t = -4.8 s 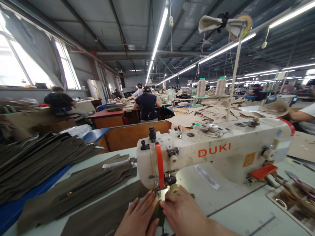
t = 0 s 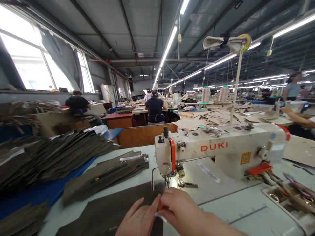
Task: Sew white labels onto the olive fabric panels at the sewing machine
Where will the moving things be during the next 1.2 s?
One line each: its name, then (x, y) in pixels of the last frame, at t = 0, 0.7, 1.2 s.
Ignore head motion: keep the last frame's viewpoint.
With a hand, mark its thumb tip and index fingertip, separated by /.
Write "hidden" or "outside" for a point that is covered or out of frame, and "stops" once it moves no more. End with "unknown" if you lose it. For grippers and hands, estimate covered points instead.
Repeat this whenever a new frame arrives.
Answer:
olive fabric panel: (114, 212) (116, 210) (121, 208)
small white label: (160, 216) (158, 202) (162, 201)
left hand: (148, 217)/(161, 202) (150, 206)/(157, 211) (154, 204)/(161, 209)
right hand: (162, 213)/(162, 217) outside/(155, 227) (159, 235)/(157, 226)

